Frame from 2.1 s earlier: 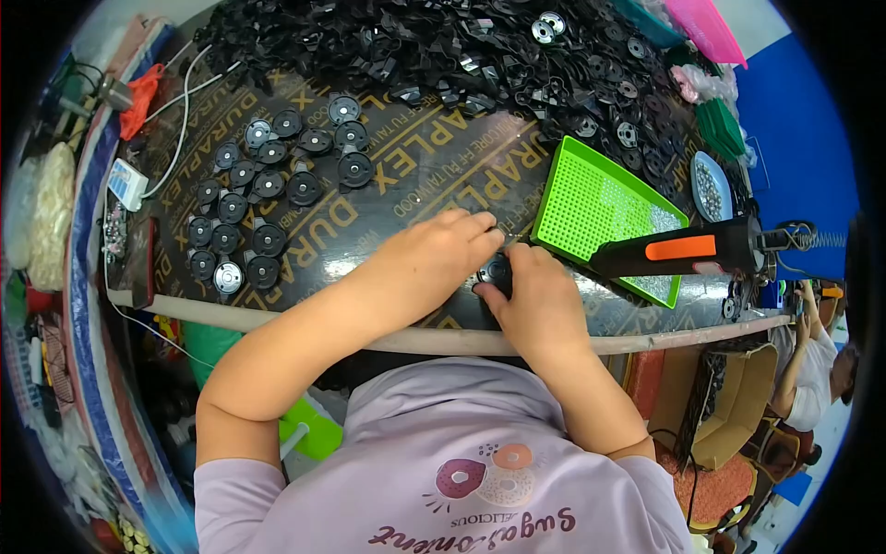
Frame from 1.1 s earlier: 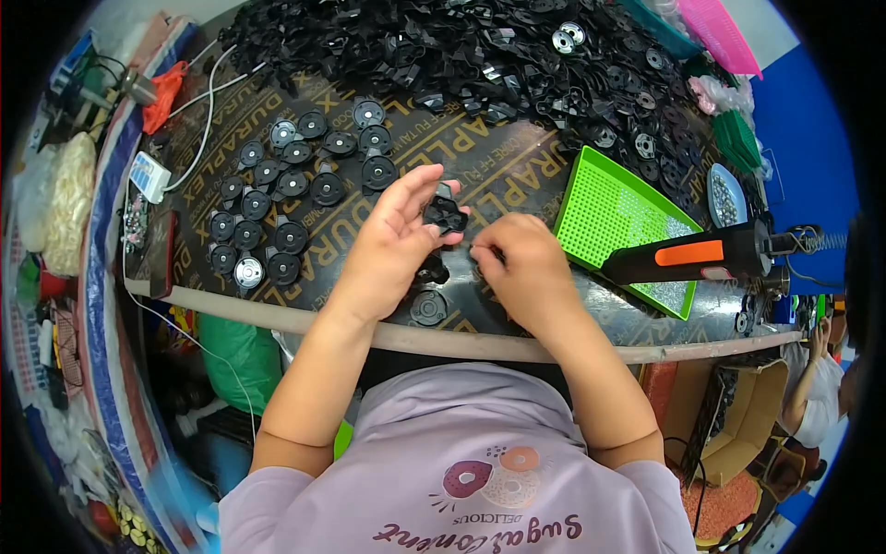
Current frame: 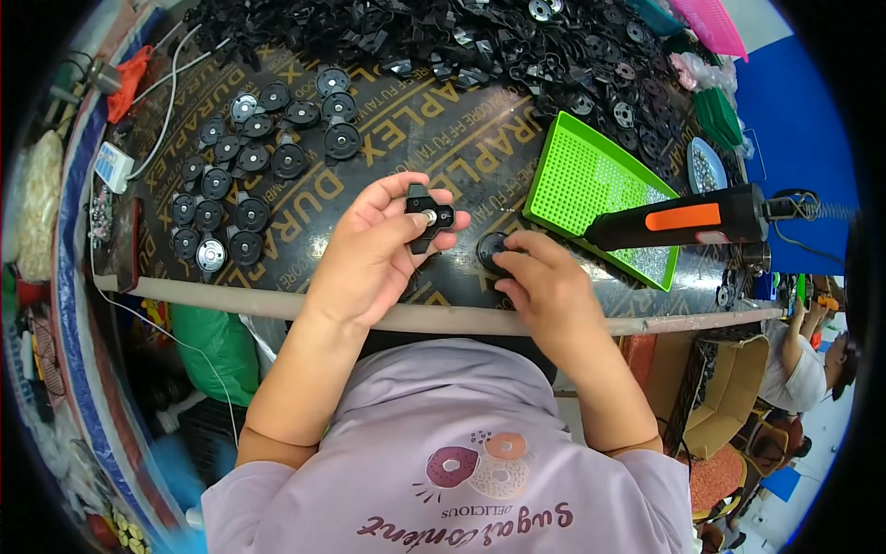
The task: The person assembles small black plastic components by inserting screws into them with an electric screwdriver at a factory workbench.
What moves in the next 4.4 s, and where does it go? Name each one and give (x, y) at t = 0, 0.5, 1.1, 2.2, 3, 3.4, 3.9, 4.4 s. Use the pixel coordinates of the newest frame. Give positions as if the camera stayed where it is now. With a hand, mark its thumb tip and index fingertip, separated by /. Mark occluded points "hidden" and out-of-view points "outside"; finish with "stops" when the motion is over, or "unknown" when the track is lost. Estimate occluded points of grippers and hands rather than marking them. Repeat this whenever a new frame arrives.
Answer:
round black plastic disc: (494, 251) (524, 266) (543, 273) (545, 278) (511, 276) (500, 272) (495, 263) (447, 155)
black plastic bracket with tab: (426, 217) (451, 228) (478, 254) (490, 272) (490, 271) (485, 271) (482, 261) hidden
small silver metal washer: (429, 217) (453, 227) (479, 253) (491, 274) hidden hidden hidden hidden
left hand: (423, 215)/(429, 178) (435, 223)/(452, 190) (466, 265)/(482, 215) (484, 285)/(494, 230) (482, 251)/(502, 233) (474, 249)/(501, 234) (486, 273)/(499, 226) (449, 161)/(450, 134)
right hand: (509, 281)/(503, 258) (544, 272)/(543, 272) (563, 279)/(562, 270) (542, 306)/(553, 256) (514, 307)/(518, 255) (508, 304)/(504, 255) (503, 294)/(496, 247) (448, 270)/(444, 228)

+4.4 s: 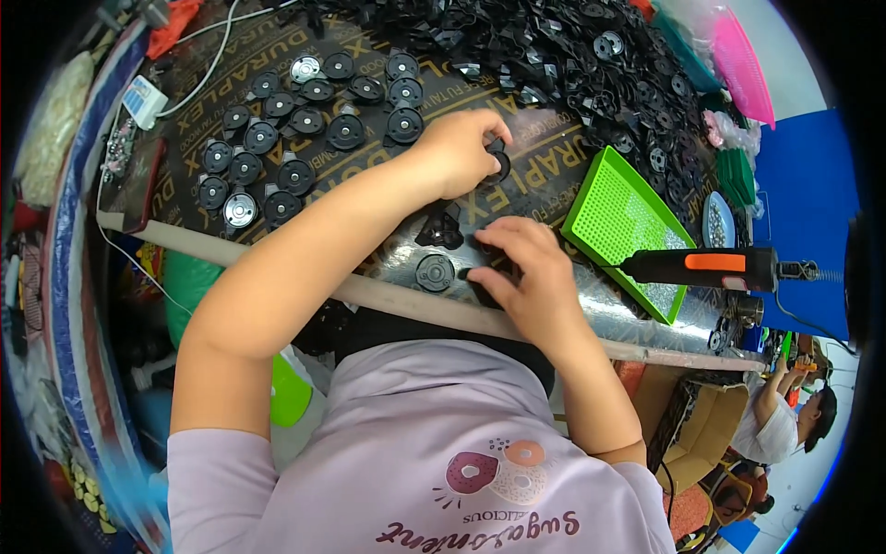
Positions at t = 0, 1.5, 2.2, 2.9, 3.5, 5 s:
black plastic bracket with tab: (440, 229) (480, 200) (487, 219) (501, 231) (496, 236) (508, 235)
left hand: (498, 168)/(503, 143) (473, 208)/(476, 182) (476, 212)/(484, 185) (489, 221)/(497, 198) (490, 229)/(497, 206) (503, 245)/(507, 204)
right hand: (483, 270)/(490, 229) (525, 265)/(528, 246) (537, 280)/(535, 272) (532, 269)/(540, 260) (541, 268)/(539, 257) (524, 240)/(527, 231)

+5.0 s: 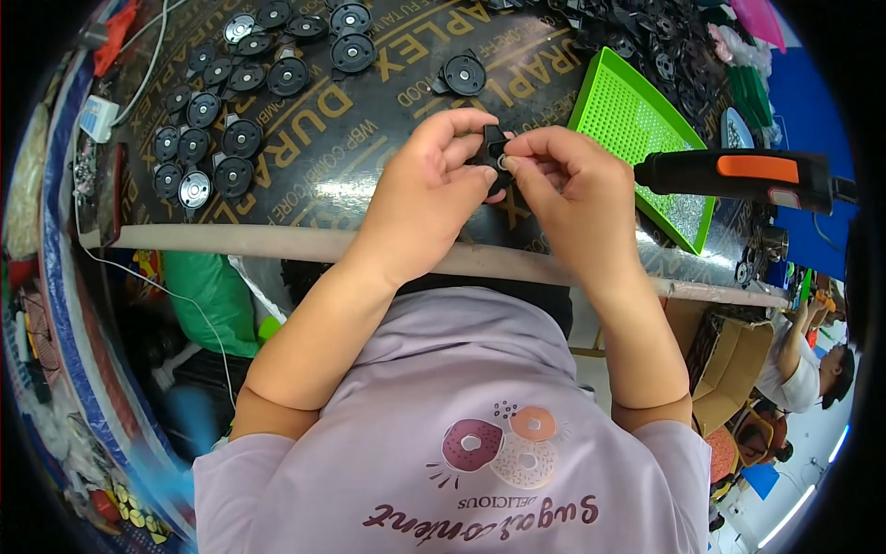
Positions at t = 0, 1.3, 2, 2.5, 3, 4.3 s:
round black plastic disc: hidden (474, 191) (484, 186) (513, 184) (475, 182) (492, 165)
black plastic bracket with tab: (494, 157) (397, 141) (413, 155) (454, 172) (461, 182) (488, 147)
small silver metal washer: (504, 162) (398, 139) (413, 155) (456, 172) hidden hidden
left hand: (490, 170)/(490, 121) (382, 143)/(390, 100) (397, 164)/(408, 118) (441, 170)/(454, 126) (467, 182)/(485, 136) (497, 168)/(505, 121)
right hand: (516, 161)/(519, 150) (494, 208)/(479, 172) (523, 204)/(520, 166) (526, 224)/(512, 140) (500, 215)/(489, 154) (715, 201)/(720, 195)

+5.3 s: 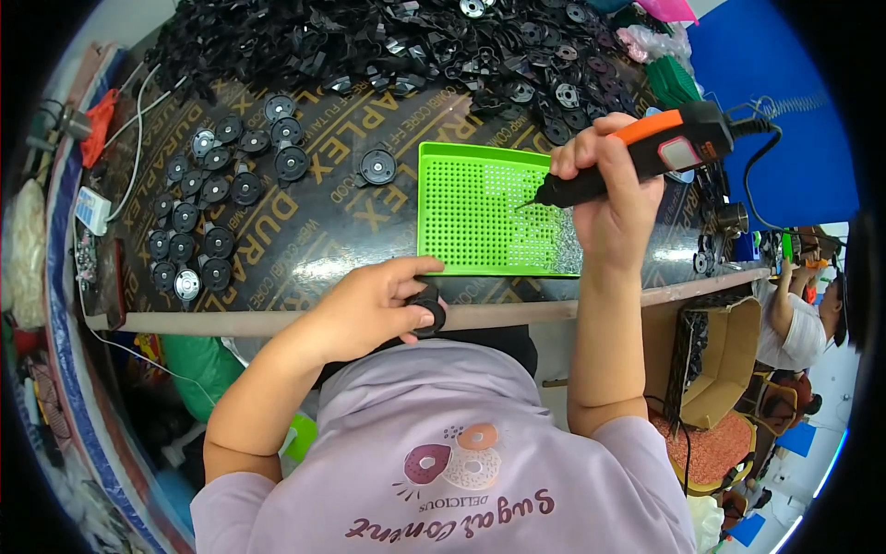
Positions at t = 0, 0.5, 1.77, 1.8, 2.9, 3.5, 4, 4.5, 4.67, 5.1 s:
black and orange electric screwdriver: (634, 154) (582, 147) (593, 158) (602, 159) (442, 225) (582, 177) (586, 161) (579, 156) (606, 165) (507, 177)
green perforated screw tray: (501, 211) (491, 233) (505, 234) stops
round black plastic disc: (425, 314) (421, 344) (389, 257) (391, 258) (402, 250) (390, 245) (377, 240) (384, 236) (388, 236) (397, 234)
black plastic bracket with tab: (426, 299) (422, 330) (382, 246) (384, 247) (395, 239) (380, 236) (364, 239) (392, 247) (397, 246) (406, 246)
left hand: (429, 318)/(440, 268) (421, 349)/(440, 302) (385, 252)/(385, 229) (387, 252)/(386, 228) (405, 249)/(403, 221) (389, 245)/(382, 219) (375, 238)/(363, 225) (380, 236)/(388, 211) (387, 234)/(393, 213) (397, 232)/(403, 216)
right hand: (602, 141)/(605, 124) (507, 146)/(527, 146) (510, 162)/(540, 149) (523, 160)/(551, 147) (367, 257)/(395, 221) (478, 190)/(519, 161) (515, 150)/(537, 150) (506, 154)/(535, 151) (558, 146)/(574, 146) (419, 184)/(462, 161)

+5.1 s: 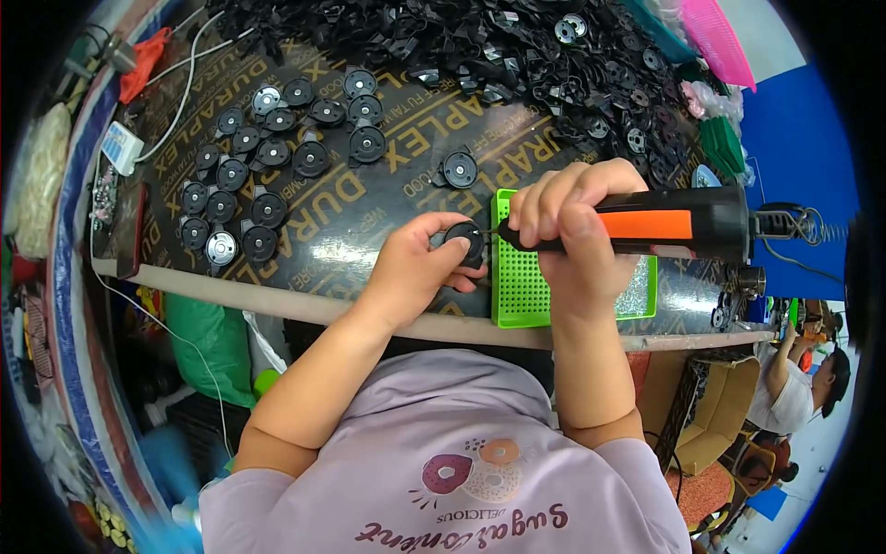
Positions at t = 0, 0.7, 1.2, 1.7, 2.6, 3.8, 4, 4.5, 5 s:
black and orange electric screwdriver: (630, 224) (600, 254) (625, 286) (663, 196) (651, 227) (681, 278) (683, 249) (678, 238) (672, 185)
round black plastic disc: (464, 241) (466, 249) (449, 244) (447, 247) (456, 238) (415, 300) (318, 364) hidden hidden
black plastic bracket with tab: (446, 176) (446, 176) (446, 176) (446, 176) (446, 176) (446, 176) (446, 176) (446, 176) (450, 199)
black plastic bracket with tab: (471, 255) (451, 246) (436, 242) (460, 238) hidden hidden hidden hidden hidden
left hand: (467, 239)/(471, 223) (468, 248)/(473, 231) (457, 240)/(458, 224) (450, 241)/(446, 224) (459, 234)/(462, 216) (404, 299)/(414, 283) (311, 368)/(322, 362) (331, 358)/(322, 347) (457, 169)/(437, 150)
right hand: (544, 207)/(585, 196) (503, 239)/(541, 223) (501, 303)/(556, 257) (612, 171)/(628, 174) (610, 198)/(627, 191) (681, 285)/(669, 240) (678, 221)/(673, 219) (663, 217)/(660, 210) (620, 155)/(631, 164)

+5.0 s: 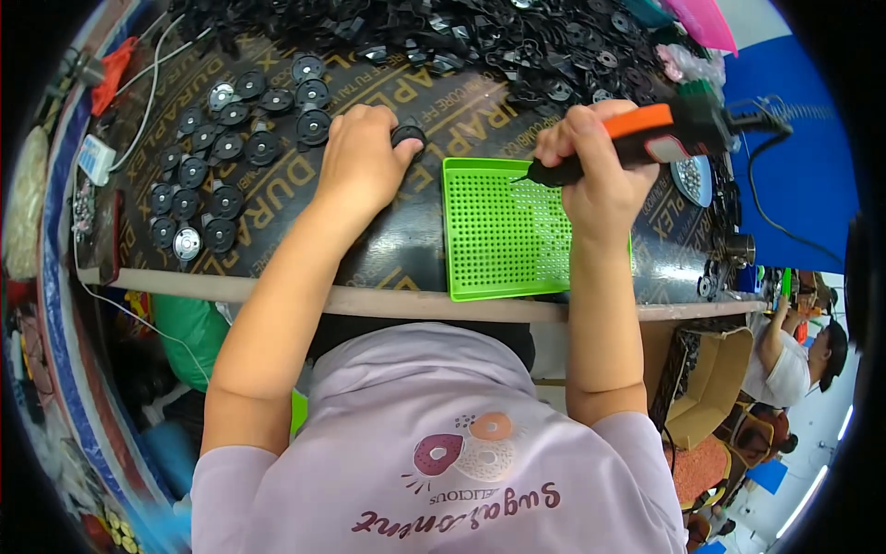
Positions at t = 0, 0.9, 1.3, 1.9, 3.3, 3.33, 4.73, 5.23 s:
black and orange electric screwdriver: (633, 141) (618, 140) (584, 181) (524, 195) (617, 137) (616, 137) (530, 188) (635, 150)
round black plastic disc: (407, 138) (418, 227) (427, 228) (428, 228) (415, 218) (416, 219) (423, 221) (408, 211)
black plastic bracket with tab: (401, 175) (412, 214) (420, 215) (418, 218) (402, 218) (402, 218) (408, 217) (396, 213)
left hand: (411, 144)/(390, 127) (421, 226)/(425, 199) (430, 228)/(435, 199) (432, 227)/(437, 202) (419, 220)/(424, 195) (419, 220)/(425, 196) (428, 219)/(434, 204) (413, 219)/(417, 193)
right hand: (570, 113)/(584, 122) (564, 117)/(575, 123) (540, 152)/(556, 141) (421, 194)/(462, 169) (559, 111)/(574, 122) (560, 109)/(576, 120) (458, 179)/(479, 166) (587, 120)/(603, 122)

